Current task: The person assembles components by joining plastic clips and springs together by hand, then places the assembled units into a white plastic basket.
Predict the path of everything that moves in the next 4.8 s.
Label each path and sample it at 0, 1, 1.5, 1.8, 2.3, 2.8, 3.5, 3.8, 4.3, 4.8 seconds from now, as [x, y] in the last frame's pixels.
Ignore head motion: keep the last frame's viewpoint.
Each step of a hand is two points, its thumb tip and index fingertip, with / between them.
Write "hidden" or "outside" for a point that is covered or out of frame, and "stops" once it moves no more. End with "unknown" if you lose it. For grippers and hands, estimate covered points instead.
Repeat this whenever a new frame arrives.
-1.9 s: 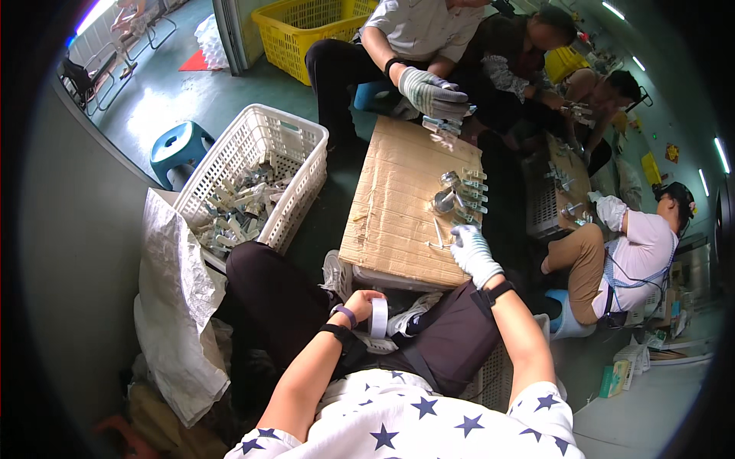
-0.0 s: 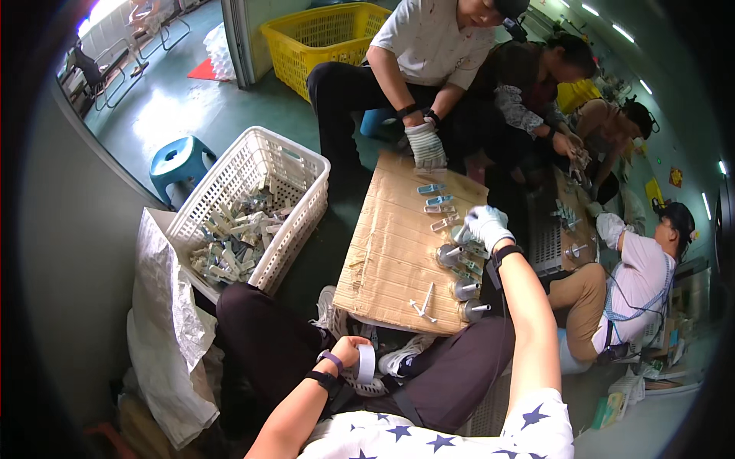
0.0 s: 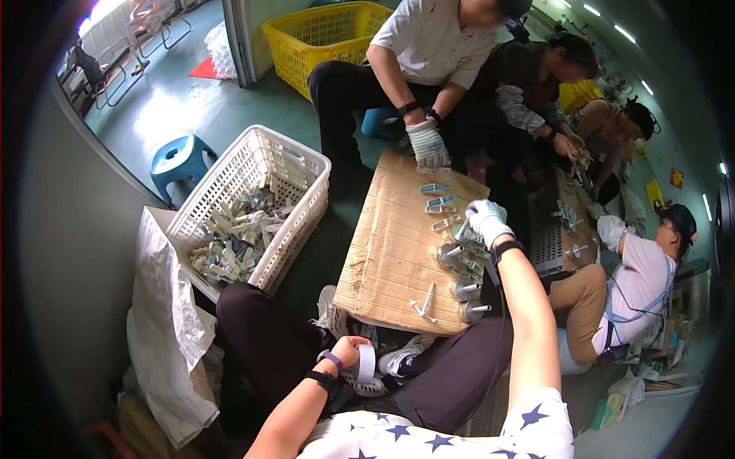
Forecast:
strip of blue and pink clips: [440, 208] [412, 184] [366, 215] [367, 210] [368, 207] [370, 208] [377, 208] stops
metal disc with spindle: [464, 289] [464, 289] [464, 289] [464, 289] [464, 289] [464, 289] [464, 289] [464, 289] [464, 289] [473, 301]
right hand: [472, 214]/[473, 213] [427, 215]/[422, 211] [385, 228]/[383, 229] [387, 227]/[382, 227] [388, 229]/[385, 234] [387, 231]/[386, 242] [376, 258]/[382, 262] [408, 288]/[409, 281] [477, 309]/[487, 289] [462, 292]/[466, 285]

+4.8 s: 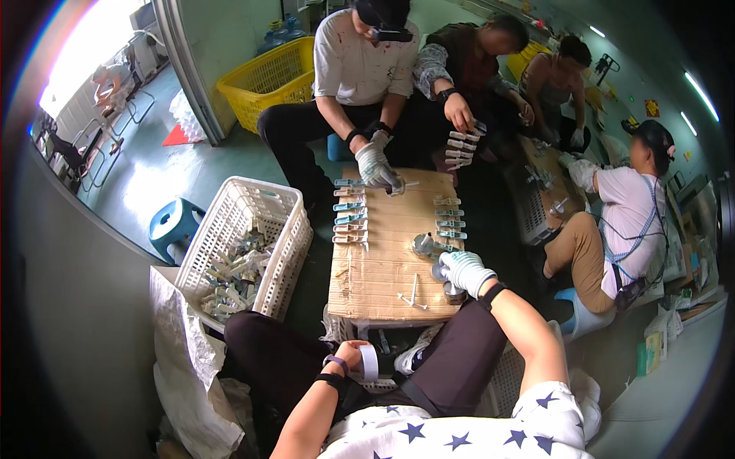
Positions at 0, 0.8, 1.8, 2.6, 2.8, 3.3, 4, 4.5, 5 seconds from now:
white tape roll: [367, 363] [374, 363] [375, 363] [376, 363] [376, 361] [368, 364] [341, 376] [357, 363] [356, 365]
metal disc with spindle: [424, 244] [395, 225] [391, 224] [403, 255] [408, 257] [412, 264] stops
metal disc with spindle: [441, 270] [405, 292] stops
metal disc with spindle: [455, 293] hidden [415, 271] [429, 280] stops
left hand: [368, 350]/[372, 347] [371, 354]/[378, 347] [369, 355]/[379, 346] [368, 355]/[380, 345] [369, 353]/[378, 345] [366, 354]/[376, 346] [383, 355]/[387, 353] [361, 352]/[366, 352] [363, 356]/[367, 349]
right hand: [446, 273]/[449, 266] [401, 227]/[404, 215] [418, 269]/[423, 264] [413, 246]/[411, 246] [418, 252]/[415, 247] [414, 309]/[415, 307] [401, 344]/[405, 335] [374, 353]/[376, 355] [392, 384]/[390, 381]

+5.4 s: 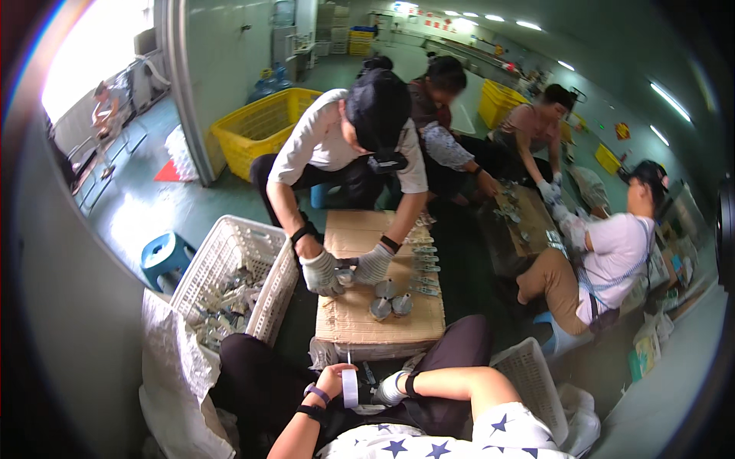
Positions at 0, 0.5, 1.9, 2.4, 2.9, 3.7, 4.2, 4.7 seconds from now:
right hand: [388, 402]/[382, 401] [376, 369]/[372, 363] [355, 385]/[350, 386] [355, 376]/[349, 380] stops

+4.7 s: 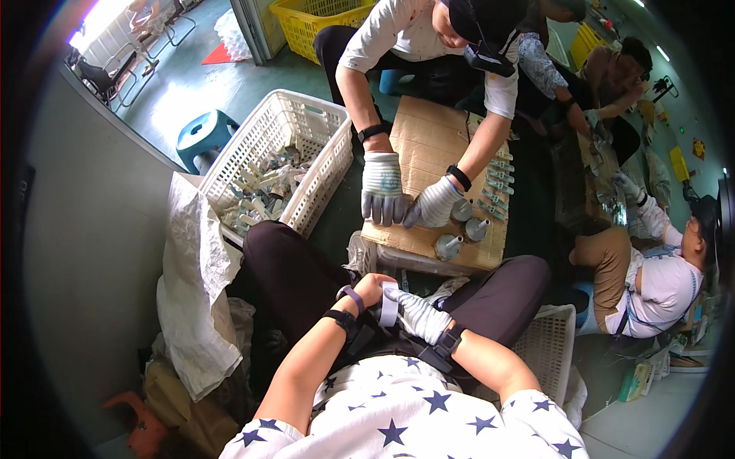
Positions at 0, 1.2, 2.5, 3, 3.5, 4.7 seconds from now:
white tape roll: [388, 303] [391, 298] [391, 300] [393, 284] [394, 297] [388, 285]
left hand: [395, 293]/[397, 287] [395, 288]/[398, 281] [397, 286]/[399, 283] [390, 276]/[394, 271] [417, 278]/[420, 275] [395, 272]/[398, 260]
right hand: [392, 291]/[382, 294] [425, 267]/[422, 260] [385, 259]/[388, 257] [386, 238]/[387, 239] [409, 239]/[406, 238] [489, 252]/[492, 247]

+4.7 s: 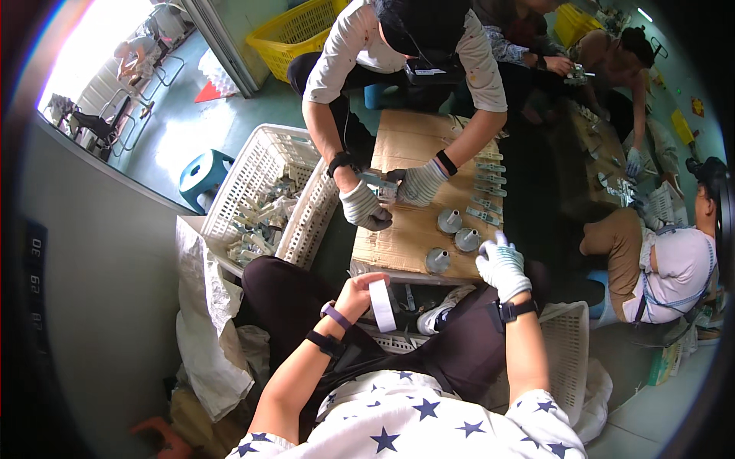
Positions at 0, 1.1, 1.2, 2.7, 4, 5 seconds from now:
white tape roll: [381, 305] [381, 268] [379, 278] [389, 264] [393, 243] [388, 315]
strip of blue and pink clips: [381, 187] [366, 188] [363, 186] [372, 153] hidden hidden
left hand: [386, 291]/[389, 280] [370, 194]/[355, 177] [365, 183]/[349, 170] [379, 143]/[374, 142] [373, 156]/[356, 155] [392, 304]/[396, 295]
right hand: [481, 261]/[484, 254] [379, 299]/[374, 288] [376, 313]/[368, 302] [379, 294]/[369, 278] [380, 273]/[376, 261] [384, 304]/[376, 307]

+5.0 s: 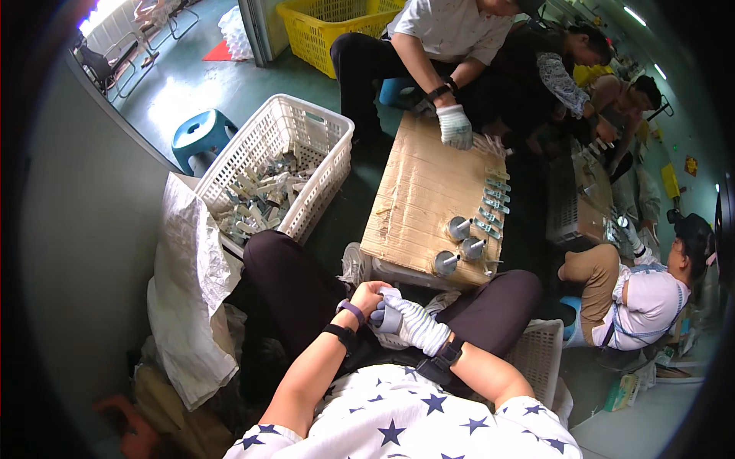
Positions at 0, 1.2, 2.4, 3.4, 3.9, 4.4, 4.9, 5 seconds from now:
strip of pale pink clips: [488, 146] [452, 187] [408, 157] [405, 162] [403, 165] [402, 168] [397, 163] [406, 155]
right hand: [392, 298]/[382, 301] [435, 205]/[438, 207] [410, 196]/[408, 193] [404, 190]/[403, 189] [401, 195]/[399, 194] [403, 197]/[401, 194] [400, 194]/[400, 186] [407, 182]/[407, 175]

